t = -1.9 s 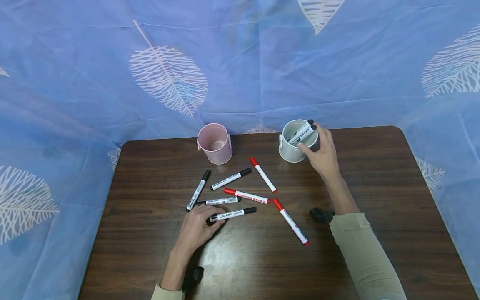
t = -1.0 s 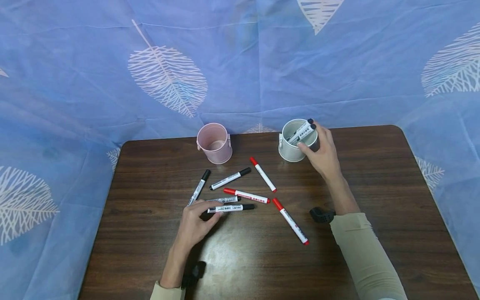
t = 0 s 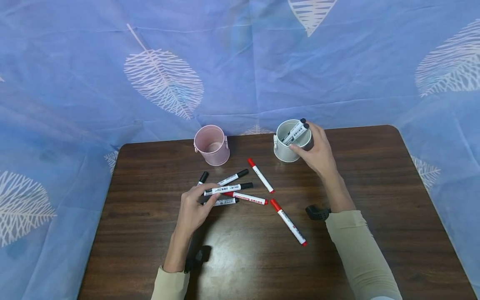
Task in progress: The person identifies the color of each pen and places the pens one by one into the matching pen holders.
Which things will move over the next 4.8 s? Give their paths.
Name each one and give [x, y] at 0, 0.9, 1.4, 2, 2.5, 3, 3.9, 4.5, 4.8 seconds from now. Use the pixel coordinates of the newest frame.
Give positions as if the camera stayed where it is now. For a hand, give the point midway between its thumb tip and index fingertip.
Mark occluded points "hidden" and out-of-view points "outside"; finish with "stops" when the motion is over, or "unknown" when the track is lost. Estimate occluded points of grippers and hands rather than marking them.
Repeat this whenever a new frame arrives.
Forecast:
black-capped white marker: [229, 188] [231, 173] [240, 158] [251, 148] [258, 143] [265, 137] [275, 137] [285, 139] [284, 139]
left hand: [225, 191] [227, 175] [236, 159] [248, 150] [256, 144] [263, 137] [276, 135] [283, 137] [281, 132]

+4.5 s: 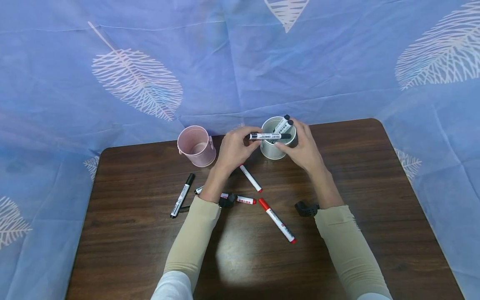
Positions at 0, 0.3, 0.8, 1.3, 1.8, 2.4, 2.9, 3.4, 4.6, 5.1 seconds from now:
left hand: [267, 136] [265, 131] [258, 136] [249, 148] [243, 154] [233, 163] [225, 169] [221, 173] [199, 181] [193, 185]

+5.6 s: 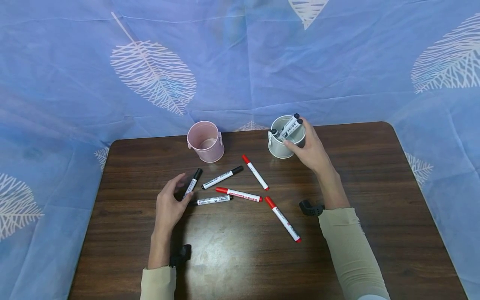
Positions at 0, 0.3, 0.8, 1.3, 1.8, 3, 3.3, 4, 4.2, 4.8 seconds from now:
black-capped white marker: [191, 187] [191, 187] [187, 187] [186, 188] [183, 187] [188, 184] [190, 180] [210, 163] [220, 156] [233, 144]
left hand: [195, 184] [192, 186] [186, 193] [185, 192] [185, 189] [181, 187] [185, 183] [195, 167] [199, 166] [206, 160]

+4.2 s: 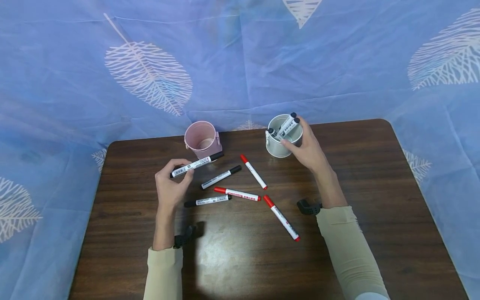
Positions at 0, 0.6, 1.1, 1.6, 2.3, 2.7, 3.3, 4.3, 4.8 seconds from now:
black-capped white marker: [197, 164] [205, 158] [211, 154] [223, 148] [236, 144] [242, 144] [255, 139] [267, 140] [275, 138]
left hand: [196, 166] [203, 160] [209, 156] [220, 150] [233, 146] [240, 145] [254, 141] [268, 140] [276, 138]

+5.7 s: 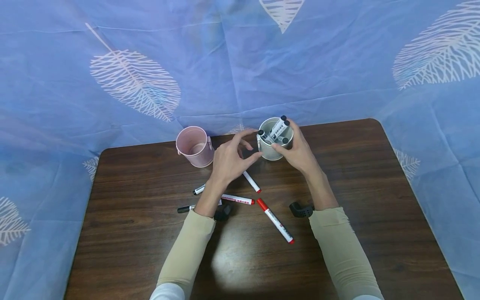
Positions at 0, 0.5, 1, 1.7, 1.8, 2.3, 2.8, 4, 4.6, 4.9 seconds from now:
left hand: [263, 142] [250, 149] [240, 157] [227, 165] [224, 166] [216, 172] [216, 177] [207, 198] [205, 203] [205, 205]

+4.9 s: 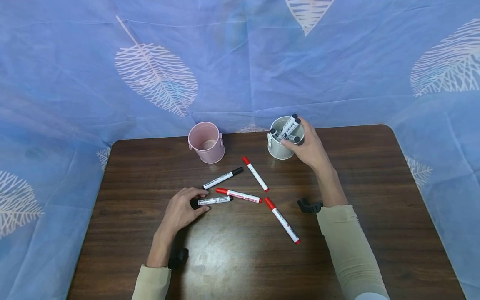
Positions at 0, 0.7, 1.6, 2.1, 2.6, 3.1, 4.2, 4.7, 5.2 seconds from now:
black-capped white marker: [210, 201] [210, 201] [208, 199] [209, 194] [216, 182] [228, 166] [247, 140] [250, 133] [258, 127]
left hand: [213, 202] [213, 203] [213, 200] [213, 196] [220, 183] [232, 167] [248, 141] [251, 135] [258, 128]

